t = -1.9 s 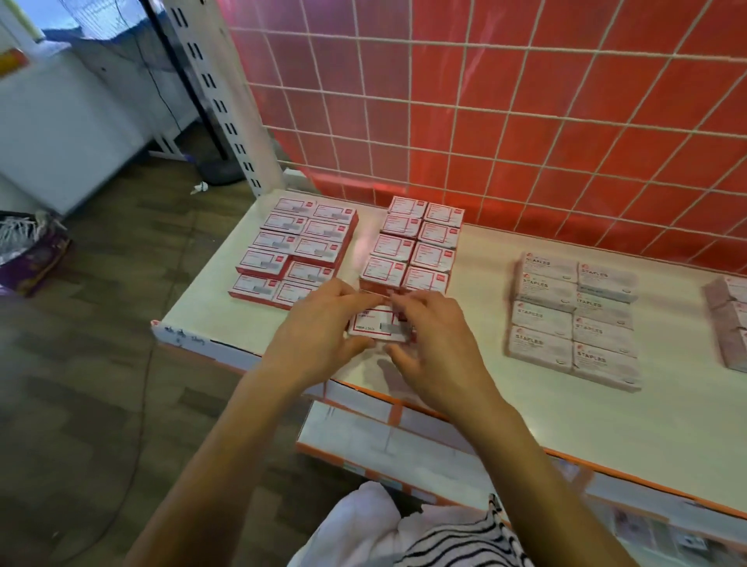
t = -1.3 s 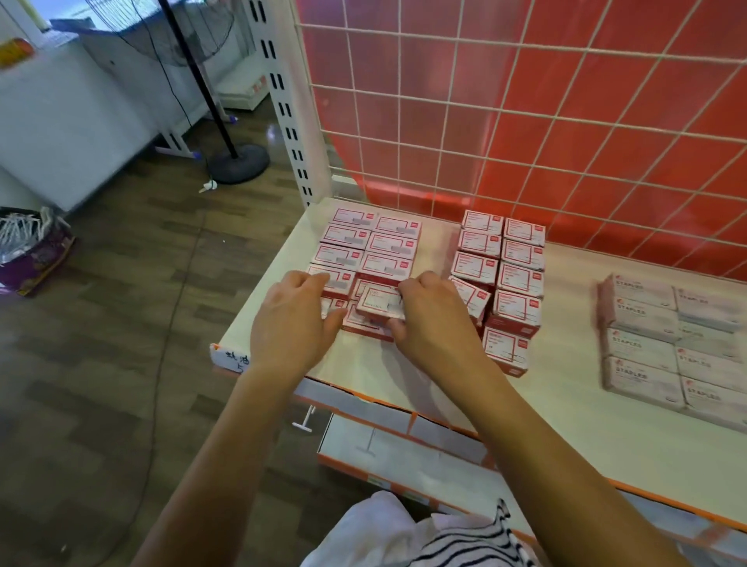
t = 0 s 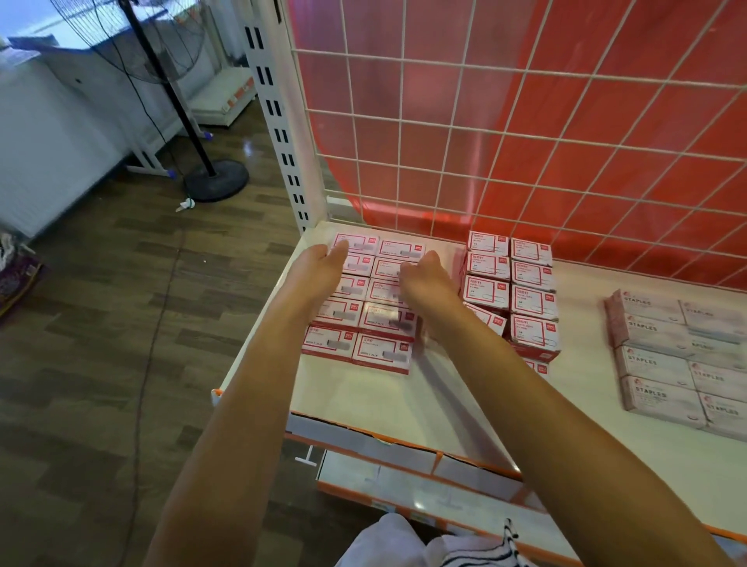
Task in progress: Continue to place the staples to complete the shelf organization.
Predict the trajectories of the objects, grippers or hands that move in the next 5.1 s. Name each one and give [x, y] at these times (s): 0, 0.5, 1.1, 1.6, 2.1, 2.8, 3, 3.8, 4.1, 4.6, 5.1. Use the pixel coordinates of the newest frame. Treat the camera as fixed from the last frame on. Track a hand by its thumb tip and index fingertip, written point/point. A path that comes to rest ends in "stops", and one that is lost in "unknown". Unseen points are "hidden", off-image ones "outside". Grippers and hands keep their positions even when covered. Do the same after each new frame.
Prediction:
left hand: [347, 236]/[344, 251] [411, 266]/[400, 236] [493, 333]/[485, 279] [487, 334]/[484, 275] [556, 340]/[536, 270] outside outside outside outside outside outside
right hand: [405, 266]/[418, 256] [463, 277]/[451, 244] [534, 345]/[532, 297] [530, 357]/[532, 305] [570, 359]/[591, 311] outside outside outside outside outside outside

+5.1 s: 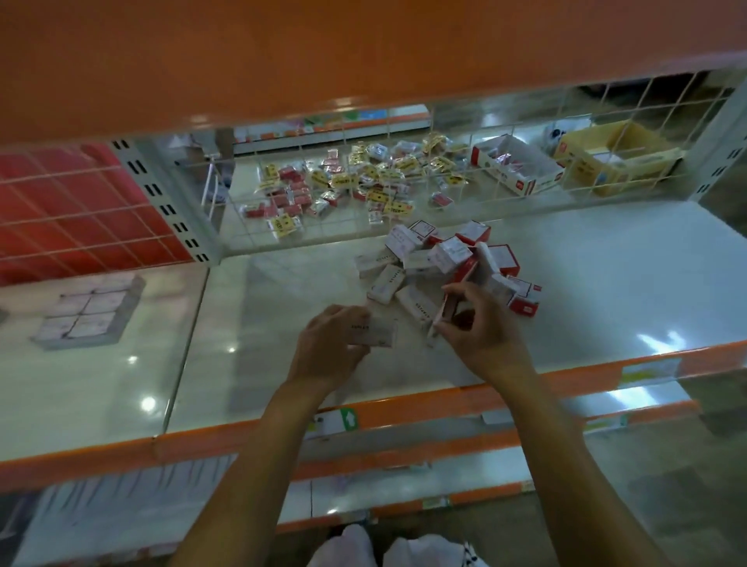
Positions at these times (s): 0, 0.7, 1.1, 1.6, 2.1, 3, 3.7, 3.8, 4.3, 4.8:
white staples box: [370, 332] [261, 368] [129, 411] outside outside outside outside outside outside outside
white staples box: [442, 316] [331, 353] [211, 385] [22, 455] outside outside outside outside stops
left hand: [366, 344]/[367, 311] [259, 387]/[253, 347] [131, 428]/[126, 379] outside outside outside outside outside outside outside
right hand: [433, 317]/[441, 287] [342, 377]/[339, 344] [216, 415]/[202, 377] [19, 484]/outside outside outside outside outside stops

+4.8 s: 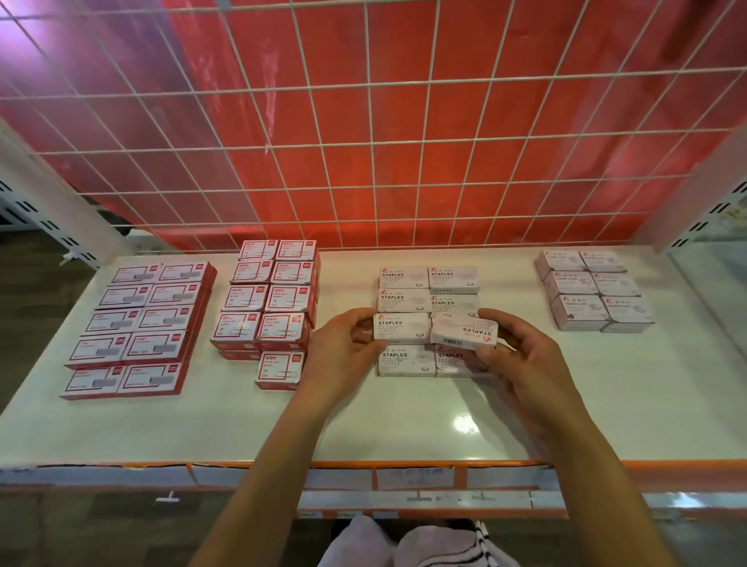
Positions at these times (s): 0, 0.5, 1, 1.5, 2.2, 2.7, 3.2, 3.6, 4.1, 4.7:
white staples box: [403, 327] [404, 327] hidden hidden [419, 335] stops
white staples box: [465, 332] [465, 329] [456, 326] [449, 306] [469, 312] [462, 315] [464, 305] [453, 314] [455, 317] [459, 317]
left hand: [384, 339]/[380, 307] [392, 323]/[375, 284] [438, 326]/[447, 298] [432, 314]/[433, 301] [443, 335]/[455, 299] [442, 317]/[443, 301] [459, 334]/[451, 317] [442, 327]/[445, 289] [434, 309]/[437, 292] [433, 314]/[434, 299]
right hand: [478, 351]/[477, 312] [481, 346]/[477, 311] [485, 316]/[459, 324] [478, 323]/[471, 315] [455, 331]/[465, 279] [471, 322]/[475, 288] [474, 311]/[480, 274] [459, 329]/[465, 272] [461, 327]/[452, 303] [490, 307]/[463, 291]

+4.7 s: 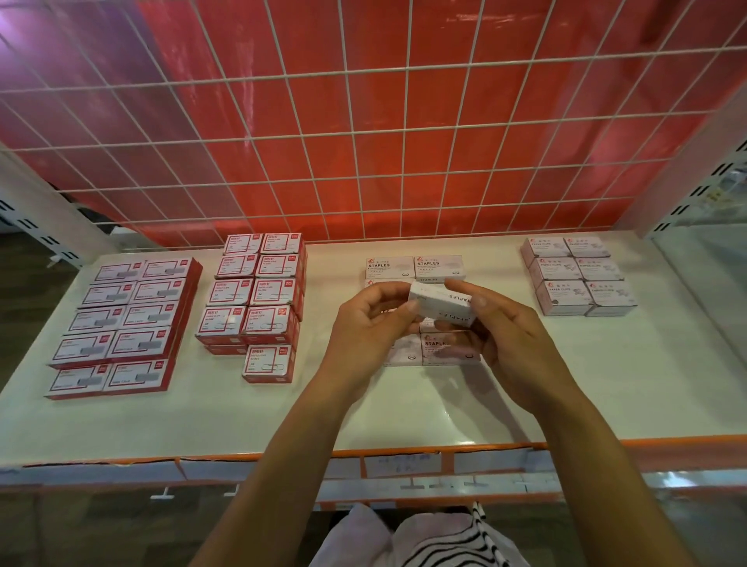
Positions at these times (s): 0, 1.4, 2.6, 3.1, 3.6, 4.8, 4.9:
white staples box: [442, 304] [441, 303] [438, 296] [440, 311] [451, 292] [441, 290] [439, 289]
left hand: [416, 302]/[418, 286] [410, 300]/[413, 297] [412, 311]/[408, 286] [420, 327]/[412, 288] [388, 312]/[379, 277] [381, 309]/[378, 273] [385, 304]/[370, 267]
right hand: [472, 293]/[446, 278] [456, 310]/[462, 285] [463, 304]/[456, 280] [454, 328]/[448, 292] [460, 302]/[455, 282] [441, 321]/[439, 297] [432, 325]/[430, 300]

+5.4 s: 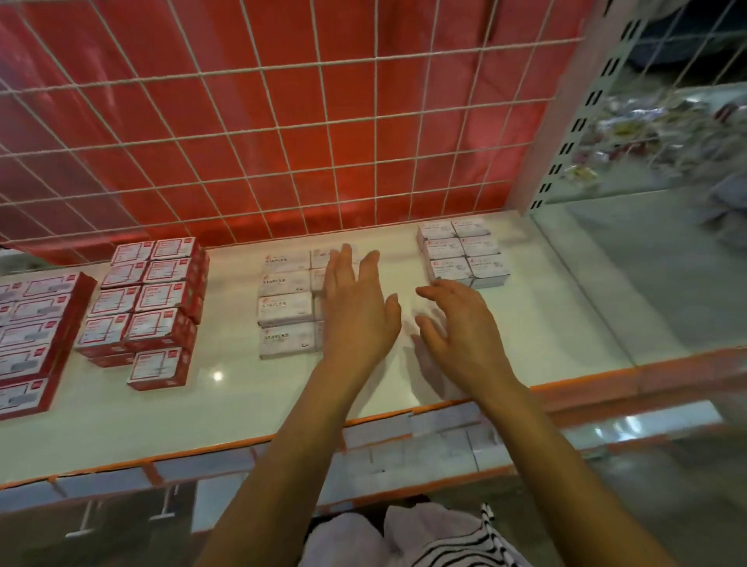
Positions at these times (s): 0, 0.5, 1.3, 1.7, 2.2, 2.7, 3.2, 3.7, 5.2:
white staples box: hidden outside outside outside outside outside outside [686, 362] [443, 318]
small white staple box: hidden outside outside outside outside outside outside outside [506, 291]
left hand: [392, 288]/[370, 242] [537, 311]/[528, 257] outside outside outside outside outside [691, 392]/[659, 348] [437, 338]/[421, 306]
right hand: [418, 315]/[417, 289] [559, 340]/[575, 305] outside outside outside outside outside outside/[727, 316] [506, 303]/[506, 279]

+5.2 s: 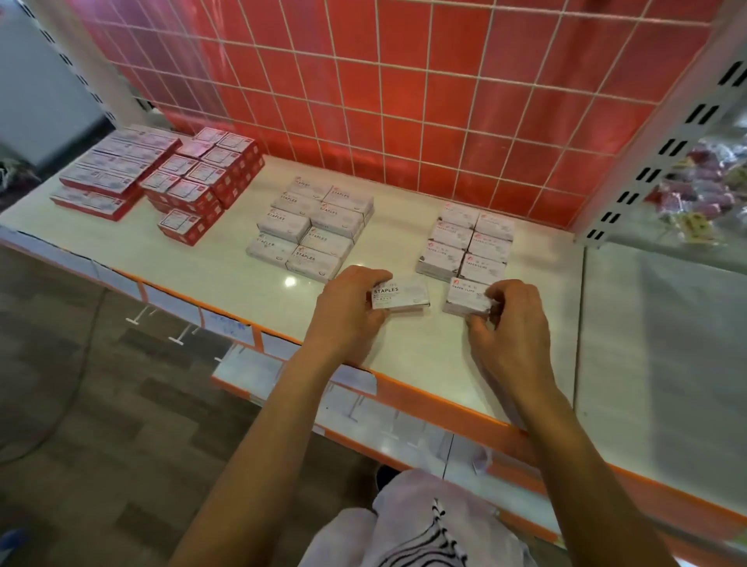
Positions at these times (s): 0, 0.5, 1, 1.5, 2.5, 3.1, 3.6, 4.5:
white staples box: [400, 293] [398, 286] [356, 290] [281, 291] [292, 264] [313, 247] [317, 237] [312, 239]
small white staple box: [469, 296] [474, 294] [439, 293] stops
left hand: [384, 307]/[387, 273] [380, 301]/[388, 263] [336, 303]/[348, 265] [261, 301]/[274, 264] [275, 272]/[280, 251] [280, 259]/[280, 228] [288, 270]/[285, 239] [357, 307]/[364, 272]
right hand: [473, 312]/[488, 289] [471, 311]/[489, 289] [425, 314]/[436, 281] [298, 308]/[309, 263] [307, 278]/[311, 251] [322, 260]/[337, 230] [325, 245]/[343, 222] [373, 315]/[394, 291]

